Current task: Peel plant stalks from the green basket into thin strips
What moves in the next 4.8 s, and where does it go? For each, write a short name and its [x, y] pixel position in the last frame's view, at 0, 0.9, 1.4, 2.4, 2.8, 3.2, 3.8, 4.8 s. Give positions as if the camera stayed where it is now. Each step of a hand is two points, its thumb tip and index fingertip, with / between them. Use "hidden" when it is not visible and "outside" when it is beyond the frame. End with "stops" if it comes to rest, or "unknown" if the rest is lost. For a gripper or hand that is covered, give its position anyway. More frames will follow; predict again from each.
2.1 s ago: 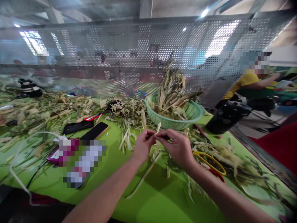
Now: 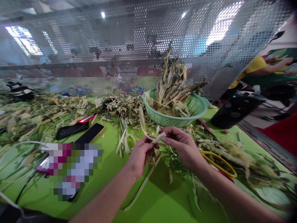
folded pale husk strip: [155, 138] [157, 140] [157, 149] [167, 176] [171, 184] [168, 187] [162, 185] [162, 185]
narrow pale husk strip: [127, 145] [127, 145] [127, 145] [127, 145] [127, 145] [127, 145] [150, 131] [143, 123]
left hand: [155, 143]/[155, 140] [159, 143]/[159, 145] [159, 148]/[158, 150] [166, 184]/[159, 177] [170, 181]/[159, 173] [171, 178]/[169, 176] [148, 140]/[150, 136] [130, 129]/[140, 128]
right hand: [162, 137]/[162, 134] [158, 140]/[161, 138] [157, 143]/[158, 143] [144, 147]/[139, 146] [136, 148]/[134, 146] [136, 147]/[135, 148] [152, 129]/[153, 130] [151, 122]/[153, 121]

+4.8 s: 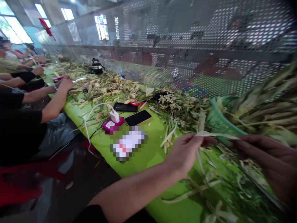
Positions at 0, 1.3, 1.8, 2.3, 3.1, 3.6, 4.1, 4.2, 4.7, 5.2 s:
wide pale husk piece: [201, 122] [201, 122] [201, 122] [196, 137] [201, 125] [196, 126] [204, 124] [202, 124] [200, 126] [213, 129]
narrow pale husk strip: [214, 135] [209, 146] hidden hidden hidden hidden hidden hidden hidden hidden
left hand: [202, 135]/[218, 141] [169, 138]/[167, 134] [179, 137]/[177, 127] [202, 162]/[205, 160] [204, 143]/[199, 144] [210, 144]/[205, 144] [217, 147]/[208, 146] [214, 148]/[208, 147] [214, 148]/[208, 148] [220, 155]/[217, 154]
right hand: [233, 140]/[230, 138] [227, 146]/[220, 139] [203, 164]/[193, 154] [205, 149]/[197, 147] [221, 152]/[217, 130] [222, 147]/[216, 151] [222, 146]/[218, 151] [221, 147]/[216, 150] [214, 150]/[212, 153] [212, 150]/[212, 153]

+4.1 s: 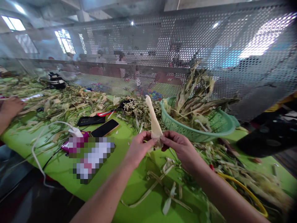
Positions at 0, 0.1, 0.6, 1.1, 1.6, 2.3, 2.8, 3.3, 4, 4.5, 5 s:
wide pale husk piece: [154, 121] [153, 122] [152, 124] [161, 124] [146, 125] [131, 131] [143, 125] [154, 126] hidden hidden hidden
left hand: [158, 138]/[156, 139] [158, 139]/[156, 139] [158, 139]/[156, 141] [162, 143]/[161, 143] [133, 122]/[132, 124] [153, 134]/[147, 134] [151, 133]/[148, 134] [156, 135]/[158, 143] [172, 157]/[173, 160] unknown
right hand: [160, 137]/[161, 141] [160, 137]/[160, 140] [157, 141]/[159, 143] [161, 141]/[161, 144] [171, 137]/[170, 139] [162, 136]/[160, 133] [157, 141]/[158, 145] [166, 136]/[167, 142] [164, 167]/[163, 171] unknown

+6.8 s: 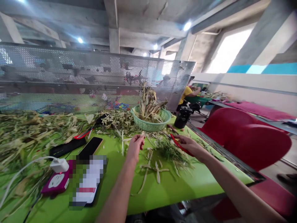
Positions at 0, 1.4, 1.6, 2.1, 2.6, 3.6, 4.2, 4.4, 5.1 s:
red-handled scissors: [175, 141] [165, 148] [169, 145] [163, 140] [168, 138] hidden [168, 144] stops
wide pale husk piece: [142, 135] [140, 144] [137, 142] [145, 140] [148, 138] [147, 141] [149, 141] [147, 139] [145, 139]
left hand: [145, 135]/[144, 138] [142, 136]/[144, 137] [135, 132]/[135, 134] [136, 132]/[135, 133] [139, 133]/[136, 133] [146, 135]/[145, 139] [149, 137]/[148, 142] [149, 138]/[147, 142] [147, 136]/[145, 141]
right hand: [173, 142]/[171, 135] [161, 153]/[161, 142] [162, 148]/[162, 141] [158, 143]/[156, 140] [162, 141]/[160, 135] [147, 139]/[148, 143] [150, 136]/[152, 140] [154, 133]/[156, 137] [157, 132]/[156, 131]

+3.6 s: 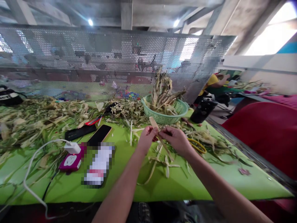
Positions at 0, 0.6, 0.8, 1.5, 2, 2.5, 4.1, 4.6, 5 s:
wide pale husk piece: [159, 135] [161, 135] [159, 133] [157, 132] [156, 132] [154, 132] [140, 131] [145, 118] [144, 116]
right hand: [159, 133]/[160, 136] [163, 129]/[164, 135] [167, 127]/[169, 132] [171, 126]/[170, 125] [159, 115]/[160, 121] [158, 122]/[160, 125] [144, 141]/[145, 142] [149, 131]/[151, 131] [150, 131]/[152, 129]

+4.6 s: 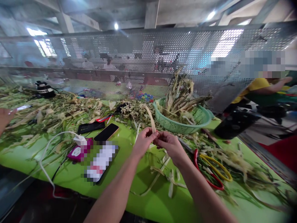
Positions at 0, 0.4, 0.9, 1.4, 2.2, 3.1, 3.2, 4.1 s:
red-handled scissors: [197, 159] [197, 159] [197, 159] [197, 159] [207, 157] [158, 151] [158, 150] hidden
wide pale husk piece: [152, 123] [150, 121] [143, 121] [139, 128] [136, 130] [139, 131] [139, 131] [149, 128]
left hand: [158, 131]/[157, 133] [157, 131]/[155, 134] [154, 130]/[151, 131] [152, 129]/[150, 129] [148, 128]/[148, 126] [151, 129]/[150, 129] [151, 129]/[150, 129] [161, 137]/[158, 137]
right hand: [153, 139]/[156, 138] [154, 138]/[158, 137] [156, 136]/[157, 139] [192, 146]/[190, 147] [205, 162]/[203, 146] [155, 149]/[156, 143] [156, 149]/[157, 143] [165, 139]/[166, 137]

